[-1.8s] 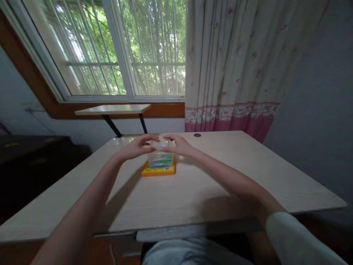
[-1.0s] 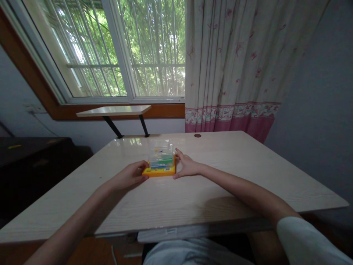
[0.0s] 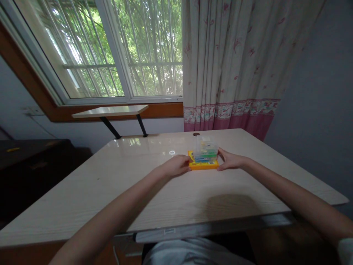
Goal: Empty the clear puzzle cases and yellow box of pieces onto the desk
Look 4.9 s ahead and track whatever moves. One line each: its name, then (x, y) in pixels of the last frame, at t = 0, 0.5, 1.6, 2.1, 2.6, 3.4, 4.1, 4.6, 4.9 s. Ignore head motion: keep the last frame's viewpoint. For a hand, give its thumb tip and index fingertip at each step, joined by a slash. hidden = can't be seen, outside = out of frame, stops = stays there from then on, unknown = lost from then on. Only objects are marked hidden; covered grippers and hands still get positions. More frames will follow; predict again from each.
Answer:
yellow puzzle box: (203, 163) (227, 162) (254, 159) (252, 162) stops
clear case for yellow pieces: (206, 141) (232, 139) (263, 136) stops
clear case for pale pieces: (205, 146) (231, 145) (261, 143) stops
clear case for green pieces: (205, 153) (230, 151) (259, 149) stops
clear case for blue pieces: (204, 158) (229, 156) (257, 154) stops
left hand: (190, 169)/(193, 164) (216, 168)/(216, 162) (246, 168)/(242, 161) (184, 160)/(182, 154) (181, 163)/(175, 155) stops

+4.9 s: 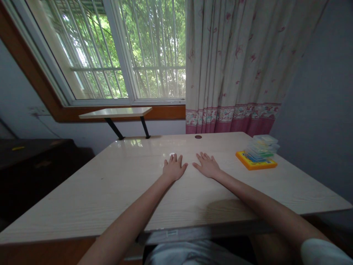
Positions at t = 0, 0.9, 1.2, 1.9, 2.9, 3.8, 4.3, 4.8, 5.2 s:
yellow puzzle box: (257, 163) (257, 163) (257, 163) (262, 163) (183, 152) (179, 152) stops
clear case for yellow pieces: (265, 140) (265, 140) (265, 140) hidden (179, 135) (140, 146) (147, 152) stops
clear case for pale pieces: (264, 146) (264, 146) (264, 146) (260, 146) (180, 140) (176, 137) stops
clear case for green pieces: (261, 152) (261, 152) (261, 152) (259, 153) (181, 145) (178, 144) stops
clear case for blue pieces: (258, 158) (258, 158) (258, 158) (259, 158) (182, 148) (178, 148) stops

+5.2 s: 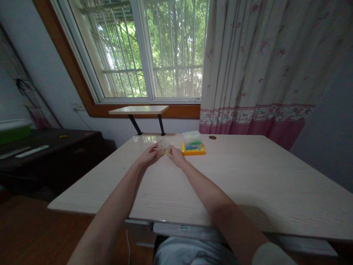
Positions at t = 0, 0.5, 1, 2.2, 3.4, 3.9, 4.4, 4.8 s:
clear case for yellow pieces: (162, 147) (161, 147) (162, 147) (159, 147) (155, 147) stops
clear case for pale pieces: (192, 135) (192, 135) (192, 135) (192, 135) (190, 136) (164, 136) (162, 145) (164, 147)
right hand: (168, 153)/(167, 150) (170, 154)/(168, 146) (170, 154)/(168, 146) (167, 147)/(162, 144) (191, 142)/(191, 133) (166, 137)/(169, 132) (164, 153)/(163, 145) (166, 156)/(165, 151)

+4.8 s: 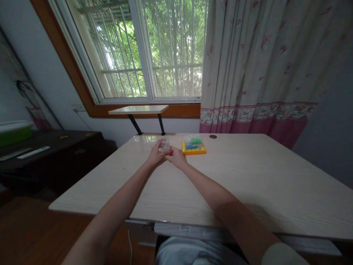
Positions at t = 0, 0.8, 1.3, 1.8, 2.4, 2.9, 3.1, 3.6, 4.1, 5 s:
clear case for pale pieces: (165, 146) (167, 147) (165, 147) (164, 149) (162, 140) (146, 141) (146, 143) (148, 148) stops
clear case for green pieces: (194, 141) (194, 141) (194, 141) (194, 141) (194, 141) (194, 140) (194, 140) (194, 140) (176, 142) (176, 149)
left hand: (170, 151)/(166, 139) (168, 149)/(165, 138) (160, 145)/(162, 145) (155, 142)/(158, 140) (166, 146)/(164, 139) (145, 140)/(146, 142) unknown
right hand: (166, 156)/(165, 151) (167, 154)/(165, 149) (171, 152)/(169, 147) (173, 151)/(171, 144) (170, 152)/(166, 141) (180, 139)/(177, 137) (188, 141)/(189, 135) (191, 144)/(191, 134) (173, 142)/(174, 136) (174, 145)/(176, 140)

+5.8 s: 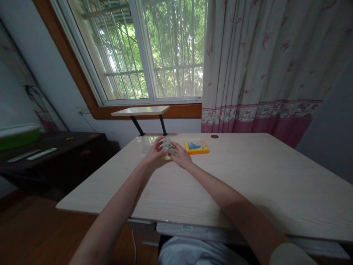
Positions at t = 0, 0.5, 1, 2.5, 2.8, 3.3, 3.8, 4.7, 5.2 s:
clear case for green pieces: (168, 146) (169, 147) (169, 148) (145, 145) (141, 155) (147, 158) (146, 157) stops
clear case for blue pieces: (196, 145) (196, 145) (196, 145) hidden (194, 145) (193, 145) (175, 137) (170, 150) (170, 149)
left hand: (169, 151)/(165, 137) (173, 155)/(169, 139) (170, 155)/(168, 139) (141, 141)/(134, 138) (138, 149)/(134, 148) (145, 155)/(139, 158) (157, 144)/(155, 141) (171, 157)/(169, 141) (171, 157)/(170, 141)
right hand: (169, 154)/(170, 142) (171, 158)/(171, 141) (172, 156)/(172, 141) (182, 143)/(178, 141) (193, 142)/(195, 139) (194, 150)/(195, 140) (178, 141)/(181, 135) (173, 157)/(171, 143) (173, 157)/(172, 144)

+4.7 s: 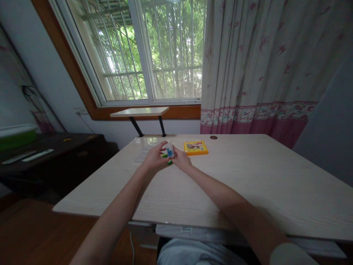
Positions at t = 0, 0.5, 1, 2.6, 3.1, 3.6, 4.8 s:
yellow puzzle box: (196, 148) (196, 148) (196, 148) (196, 148) (197, 147) (199, 151) (175, 144)
clear case for blue pieces: (170, 152) (170, 151) (169, 150) (136, 135) (132, 153) (135, 169) (135, 169)
left hand: (171, 159)/(169, 143) (171, 158)/(169, 143) (164, 156)/(165, 142) (139, 139)/(136, 136) (125, 148)/(125, 148) (127, 170)/(123, 166) (173, 156)/(172, 140)
right hand: (172, 159)/(171, 145) (172, 158)/(171, 145) (176, 155)/(174, 144) (182, 150)/(178, 141) (193, 146)/(195, 143) (195, 157)/(199, 149) (171, 158)/(179, 138)

